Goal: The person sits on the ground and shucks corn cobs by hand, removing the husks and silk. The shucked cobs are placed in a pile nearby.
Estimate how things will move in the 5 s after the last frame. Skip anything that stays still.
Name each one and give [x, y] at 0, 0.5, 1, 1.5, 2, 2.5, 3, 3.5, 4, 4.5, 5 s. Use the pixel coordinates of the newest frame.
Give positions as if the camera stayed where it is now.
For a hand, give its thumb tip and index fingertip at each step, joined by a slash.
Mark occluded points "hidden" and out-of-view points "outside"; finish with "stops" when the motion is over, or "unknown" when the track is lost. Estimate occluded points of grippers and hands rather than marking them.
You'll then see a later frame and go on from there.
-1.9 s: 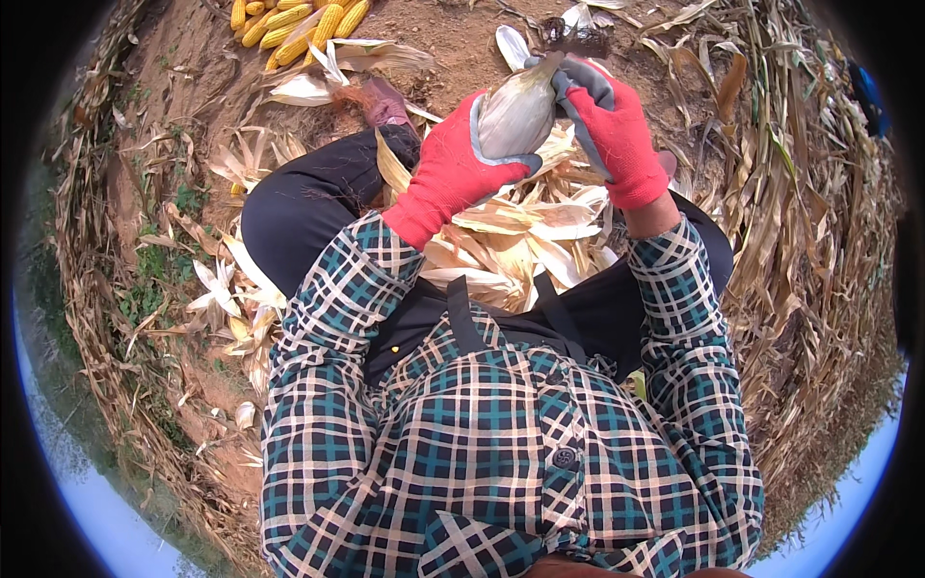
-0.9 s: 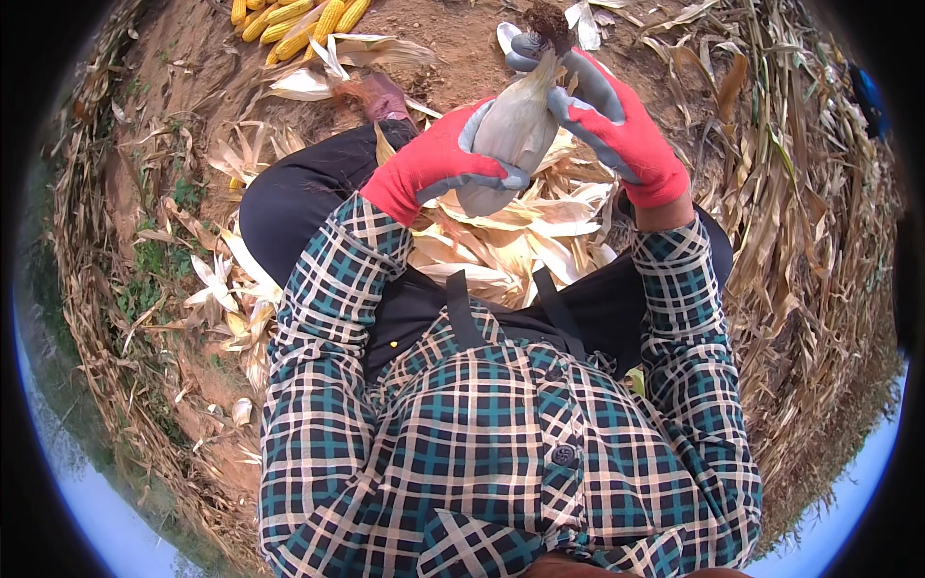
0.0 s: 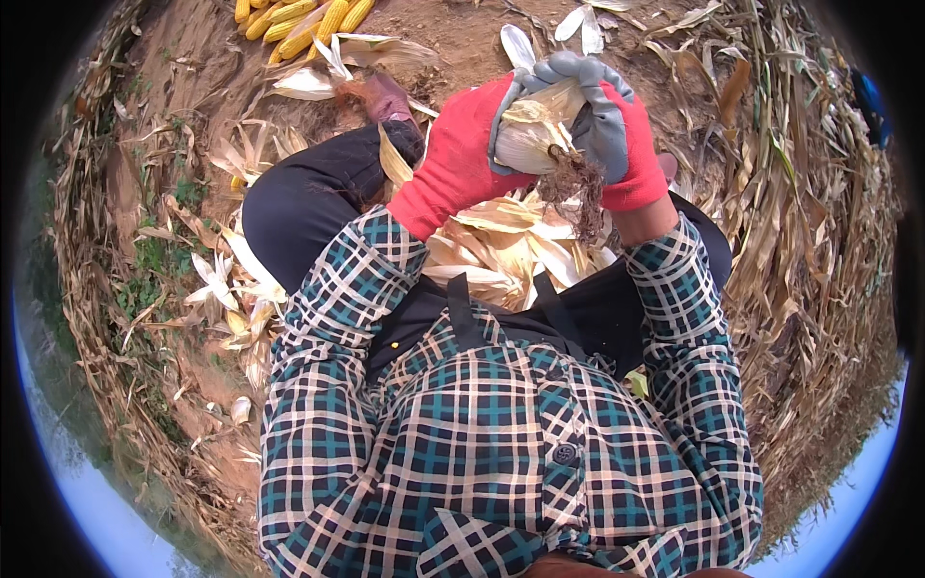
ear of corn: [532, 133] [513, 152] [522, 139] [504, 136] [532, 147] [515, 134] [509, 130] [512, 162] [510, 165] [386, 101] [391, 73]
left hand: [538, 169]/[527, 77] [505, 198]/[527, 136] [545, 159]/[530, 115] [453, 76]/[501, 76] [475, 92]/[541, 96] [525, 123]/[531, 120] [524, 122]/[516, 105] [477, 98]/[498, 93] [498, 96]/[505, 86] [291, 48]/[334, 30] [288, 63]/[323, 45]
right hand: [590, 68]/[562, 62] [557, 123]/[522, 89] [557, 81]/[535, 84] [576, 72]/[535, 76] [591, 77]/[562, 65] [561, 50]/[529, 55] [528, 67]/[525, 67] [539, 74]/[534, 74] [559, 57]/[531, 68] [589, 116]/[563, 133] [624, 94]/[575, 98]

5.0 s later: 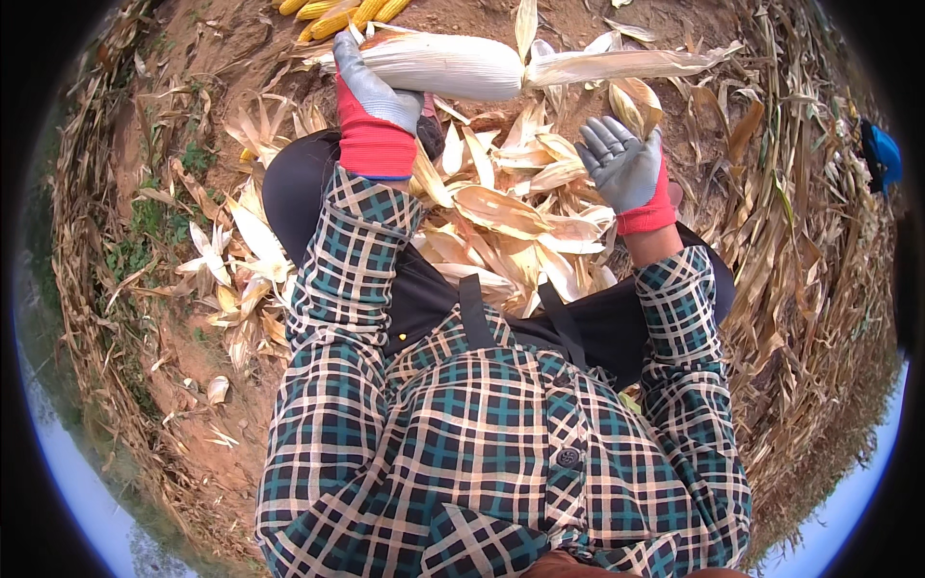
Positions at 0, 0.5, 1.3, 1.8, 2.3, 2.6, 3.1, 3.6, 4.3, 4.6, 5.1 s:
ear of corn: [434, 66] [521, 98] [567, 140] [543, 171] [561, 171] [568, 144] [561, 179] [574, 188] [526, 258] [541, 227] [574, 173]
left hand: [336, 37]/[370, 27] [434, 61]/[466, 62] [559, 179]/[542, 101] [537, 185]/[585, 171] [538, 128]/[599, 181] [572, 177]/[561, 141] [570, 181]/[578, 177] [570, 214]/[596, 188] [518, 273]/[528, 250] [524, 249]/[535, 210] [545, 185]/[582, 125]
right hand: [650, 122]/[602, 119] [608, 97]/[582, 82] [627, 89]/[591, 76] [593, 114]/[551, 141] [651, 71]/[614, 51] [612, 67]/[619, 60] [615, 59]/[592, 69] [706, 66]/[709, 105] [546, 250]/[567, 278] [565, 152]/[569, 173] [622, 106]/[594, 107]

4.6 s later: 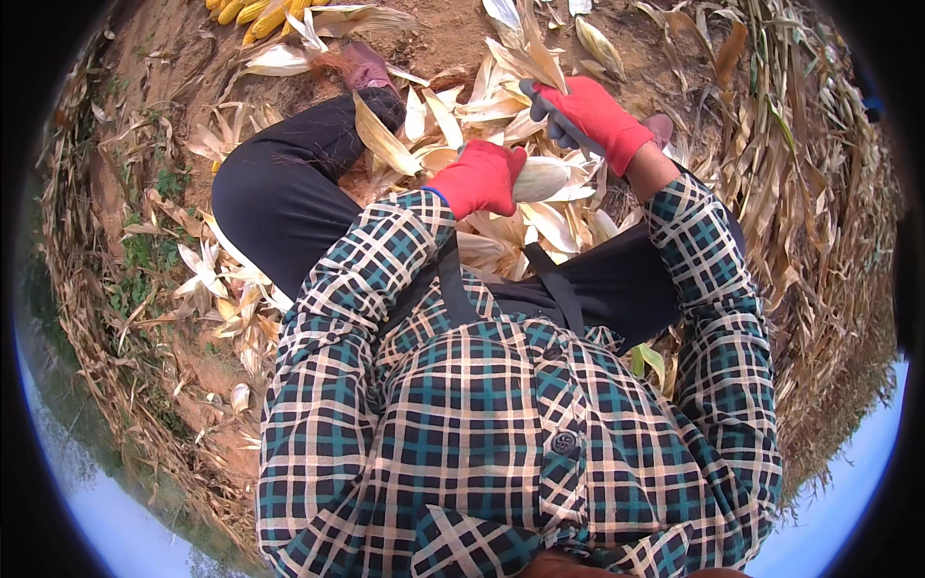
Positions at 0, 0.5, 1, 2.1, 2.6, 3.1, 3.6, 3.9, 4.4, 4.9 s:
ear of corn: [523, 179] [544, 116] [554, 69] [504, 56] [511, 57] [516, 84] [495, 59] [526, 37] [555, 40] [684, 32]
left hand: [507, 205]/[515, 162] [513, 134]/[539, 60] [509, 92]/[508, 31] [454, 30]/[458, 23] [429, 31]/[437, 29] [427, 48]/[430, 30] [372, 2]/[394, 56] outside/[389, 43] [496, 28]/[510, 20] [479, 43]/[504, 64]
right hand: [533, 96]/[542, 117] [586, 35]/[559, 43] [578, 66]/[539, 54] [512, 121]/[534, 40] [525, 120]/[553, 36] [550, 147]/[548, 52] [560, 62]/[531, 50] [567, 58]/[493, 52] [560, 14]/[548, 3] [732, 10]/outside

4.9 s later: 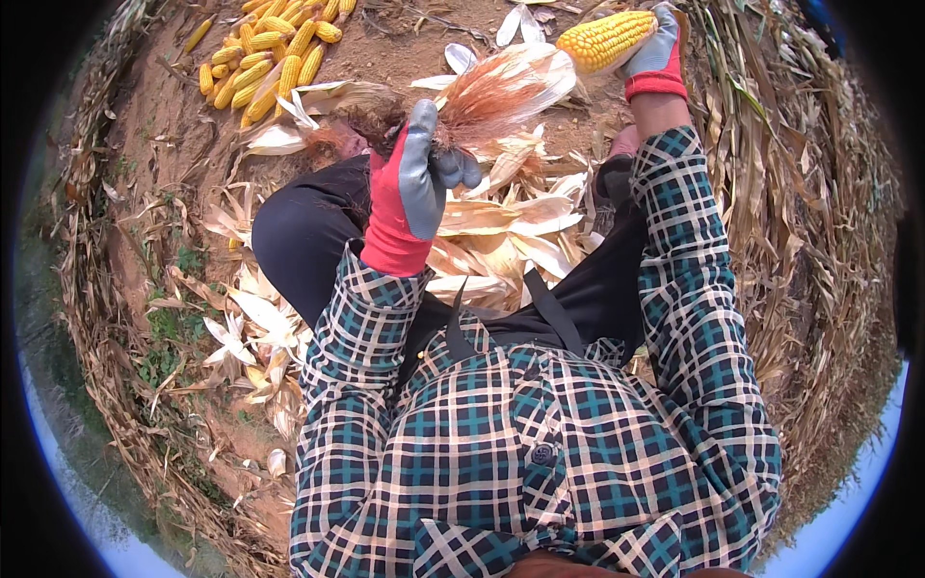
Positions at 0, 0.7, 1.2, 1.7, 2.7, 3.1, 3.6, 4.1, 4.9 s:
ear of corn: [604, 40] [502, 91] [492, 81] [470, 59] [509, 122] [499, 120] [490, 118] [449, 150] [452, 187]
left hand: [421, 111]/[447, 123] [528, 161]/[466, 107] [515, 160]/[497, 146] [484, 147]/[473, 136] [424, 128]/[416, 86] [433, 109]/[396, 72] [460, 118]/[472, 101] [431, 104]/[439, 95] [484, 167]/[481, 132]
right hand: outside [511, 39]/[510, 17] [537, 14]/[485, 15] [520, 48]/[514, 74] [530, 78]/[459, 134] [522, 83]/[471, 105] [512, 81]/[466, 102] [450, 147]/[452, 97] [462, 121]/[450, 117]

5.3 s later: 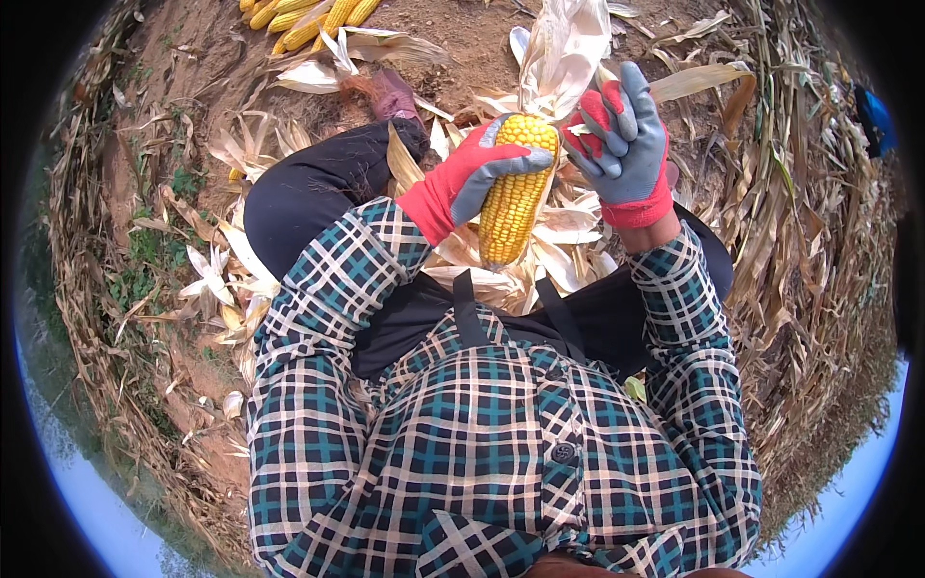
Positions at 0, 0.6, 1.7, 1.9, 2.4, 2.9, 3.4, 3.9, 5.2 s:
ear of corn: [516, 185] [473, 127] [520, 168] [500, 137] [502, 130] [511, 136] [514, 137] [517, 138] [515, 184]
left hand: [541, 154]/[547, 129] [484, 93]/[484, 70] [525, 193]/[520, 132] [515, 163]/[491, 99] [517, 162]/[494, 86] [518, 165]/[502, 90] [521, 169]/[505, 91] [536, 170]/[509, 95] [542, 176]/[548, 133]
right hand: [634, 72]/[630, 124] [547, 149]/[554, 100] [523, 147]/[551, 174] [508, 197]/[533, 201] [623, 84]/[625, 82] [641, 65]/[624, 74] [660, 50]/[637, 60] [641, 68]/[624, 72] [695, 66]/[671, 19]

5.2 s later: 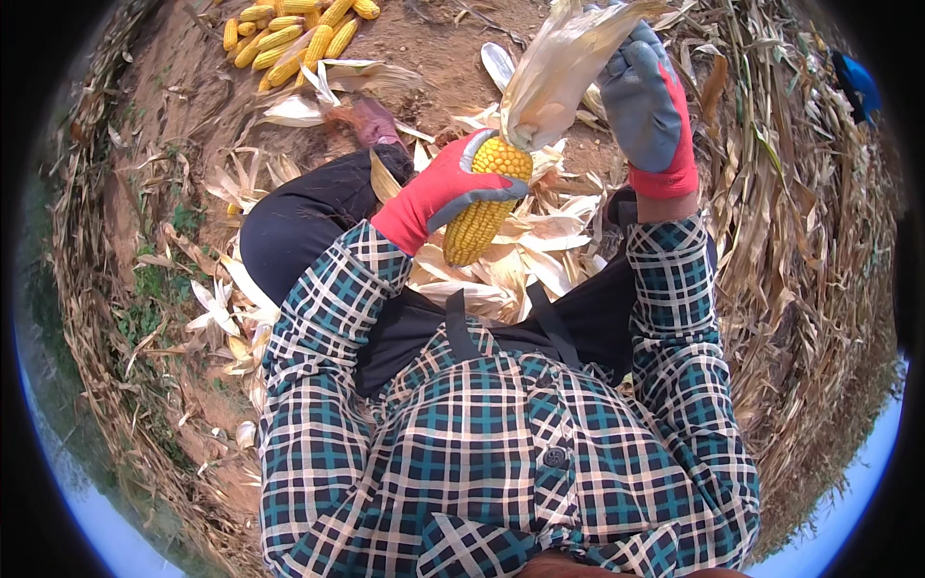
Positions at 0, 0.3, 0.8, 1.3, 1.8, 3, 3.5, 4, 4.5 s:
ear of corn: [486, 197] [484, 210] [495, 214] [487, 237] [465, 231] [506, 150] [486, 169] [503, 150] [526, 205]
left hand: [514, 186]/[518, 144] [517, 209]/[519, 161] [513, 185]/[518, 160] [511, 201]/[545, 205] [463, 176]/[530, 185] [510, 194]/[495, 138] [495, 214]/[488, 167] [508, 190]/[499, 157] [489, 208]/[558, 173]
right hand: [643, 55]/[616, 12] [548, 116]/[511, 95] [620, 72]/[559, 46] [571, 181]/[536, 109] [507, 209]/[473, 141] [553, 46]/[550, 55] [534, 70]/[550, 51] [532, 74]/[527, 72] [651, 35]/[675, 95]

